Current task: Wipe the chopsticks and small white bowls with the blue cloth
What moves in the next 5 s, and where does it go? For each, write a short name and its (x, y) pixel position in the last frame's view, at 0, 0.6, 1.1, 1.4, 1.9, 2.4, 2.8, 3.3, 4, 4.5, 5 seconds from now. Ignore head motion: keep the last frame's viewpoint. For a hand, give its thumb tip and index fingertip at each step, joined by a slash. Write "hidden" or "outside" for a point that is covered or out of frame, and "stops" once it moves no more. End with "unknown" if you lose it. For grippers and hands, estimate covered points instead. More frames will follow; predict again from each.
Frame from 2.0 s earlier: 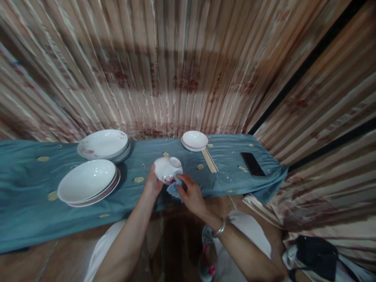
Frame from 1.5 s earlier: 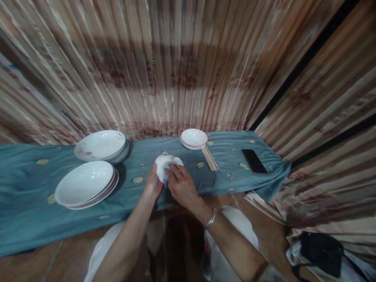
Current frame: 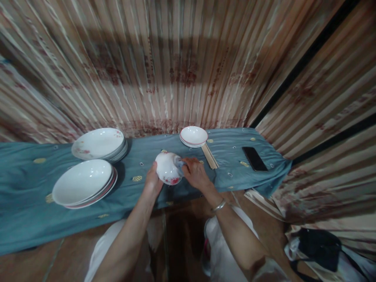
blue cloth: (179, 164) (179, 171) (180, 163) (181, 164) (180, 172) (180, 163) (182, 164) (182, 171) (168, 160) (181, 152) (180, 166)
left hand: (156, 163)/(161, 158) (157, 162)/(162, 158) (158, 161)/(163, 158) (158, 160)/(163, 158) (158, 161)/(164, 158) (160, 159)/(165, 159) (160, 158)/(164, 159) (161, 158)/(165, 158) (166, 158)/(169, 158) (163, 159)/(168, 159) (158, 159)/(163, 156)
right hand: (184, 166)/(179, 163) (184, 169)/(174, 163) (186, 167)/(178, 163) (187, 169)/(180, 167) (184, 171)/(175, 165) (183, 163)/(178, 157) (187, 167)/(181, 163) (184, 169)/(179, 164) (172, 164)/(166, 155) (182, 151)/(178, 152) unknown

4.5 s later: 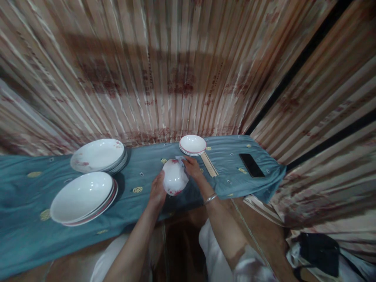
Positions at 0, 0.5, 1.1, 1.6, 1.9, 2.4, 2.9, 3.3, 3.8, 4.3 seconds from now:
small white bowl with red flowers: (175, 176) (171, 177) (175, 174) (186, 172) (185, 177) (194, 179) (193, 178) (198, 150) (196, 137) (194, 141)
blue cloth: (182, 161) (181, 175) (181, 197) (192, 193) (198, 198) (208, 194) (210, 194) (213, 167) (208, 148) (205, 150)
left hand: (165, 170)/(169, 169) (159, 169)/(165, 166) (168, 167)/(172, 171) (187, 177)/(190, 183) (194, 185)/(196, 188) (185, 182)/(181, 171) (179, 178)/(178, 174) (183, 153)/(181, 147) (185, 140)/(183, 134) (184, 144)/(183, 140)

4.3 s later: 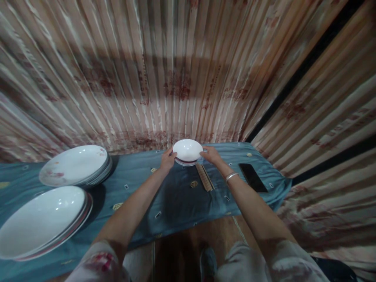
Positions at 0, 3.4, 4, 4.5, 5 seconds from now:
small white bowl: (41, 221) (67, 199) (158, 186) (161, 198) (163, 198)
blue cloth: (201, 160) hidden (181, 209) (190, 213) (167, 191)
left hand: (177, 153)/(177, 148) (34, 226)/(24, 204) (144, 193)/(138, 181) (147, 198)/(145, 186) (153, 196)/(154, 188)

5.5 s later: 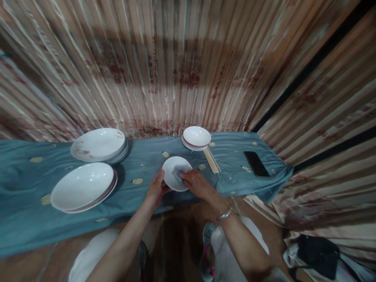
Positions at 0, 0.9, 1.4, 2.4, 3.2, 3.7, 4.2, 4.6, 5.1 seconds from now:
blue cloth: (179, 173) (167, 165) (176, 165) (171, 175) (175, 161) (183, 164) (180, 179) (174, 175) (176, 168)
right hand: (184, 181)/(177, 178) (169, 166)/(166, 163) (180, 165)/(177, 165) (172, 181)/(167, 178) (176, 161)/(174, 160) (188, 167)/(186, 169) (183, 182)/(179, 183) (172, 178)/(168, 176) (177, 168)/(175, 167)

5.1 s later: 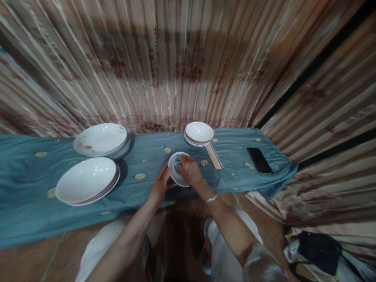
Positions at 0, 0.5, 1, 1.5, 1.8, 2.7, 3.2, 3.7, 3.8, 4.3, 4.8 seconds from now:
blue cloth: (178, 163) (187, 166) (194, 190) (176, 182) (171, 168) (186, 159) (191, 168) (190, 179) (186, 184) (169, 177) (173, 166)
right hand: (180, 163)/(178, 162) (193, 170)/(189, 171) (188, 187)/(184, 183) (174, 179)/(168, 175) (172, 167)/(167, 164) (190, 156)/(187, 154) (197, 166)/(194, 165) (191, 179)/(190, 179) (188, 182)/(186, 181) (171, 175)/(165, 172) (178, 167)/(173, 163)

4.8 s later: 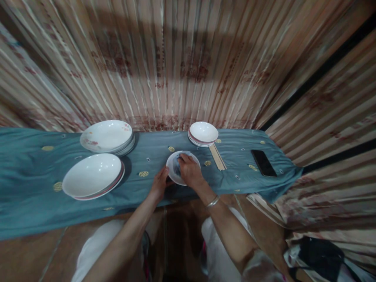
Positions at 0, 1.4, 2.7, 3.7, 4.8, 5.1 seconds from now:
blue cloth: (177, 164) (174, 163) (168, 169) (187, 170) (170, 166) (177, 165)
right hand: (182, 166)/(176, 162) (177, 166)/(172, 160) (170, 170)/(164, 164) (191, 171)/(191, 172) (173, 166)/(168, 164) (181, 165)/(179, 163)

